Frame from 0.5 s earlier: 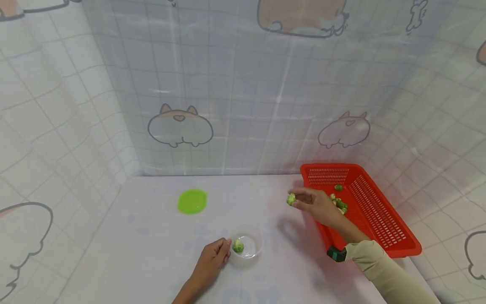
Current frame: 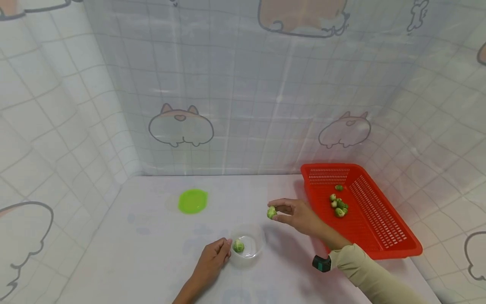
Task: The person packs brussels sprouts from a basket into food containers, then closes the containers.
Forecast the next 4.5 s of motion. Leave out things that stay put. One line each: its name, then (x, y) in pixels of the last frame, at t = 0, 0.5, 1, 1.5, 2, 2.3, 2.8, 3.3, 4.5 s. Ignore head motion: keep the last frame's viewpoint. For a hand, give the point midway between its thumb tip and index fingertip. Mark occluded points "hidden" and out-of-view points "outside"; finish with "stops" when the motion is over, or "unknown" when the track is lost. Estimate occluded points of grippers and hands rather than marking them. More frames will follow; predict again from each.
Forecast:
light green brussels sprout: (271, 212) (256, 227) (245, 244) (242, 249) (242, 249) (242, 249) (242, 250) (243, 250) (247, 251)
right hand: (264, 214) (247, 230) (237, 246) (233, 253) (232, 253) (233, 253) (233, 253) (234, 252) (240, 245)

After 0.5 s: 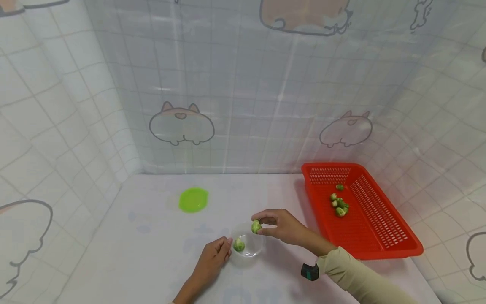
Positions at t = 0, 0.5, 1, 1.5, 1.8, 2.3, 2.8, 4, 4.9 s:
light green brussels sprout: (256, 226) (246, 243) (243, 248) (242, 249) (242, 248) (243, 249) (243, 249) (248, 250) (248, 250)
right hand: (247, 229) (237, 245) (233, 252) (233, 252) (233, 252) (234, 252) (235, 251) (240, 244) (272, 210)

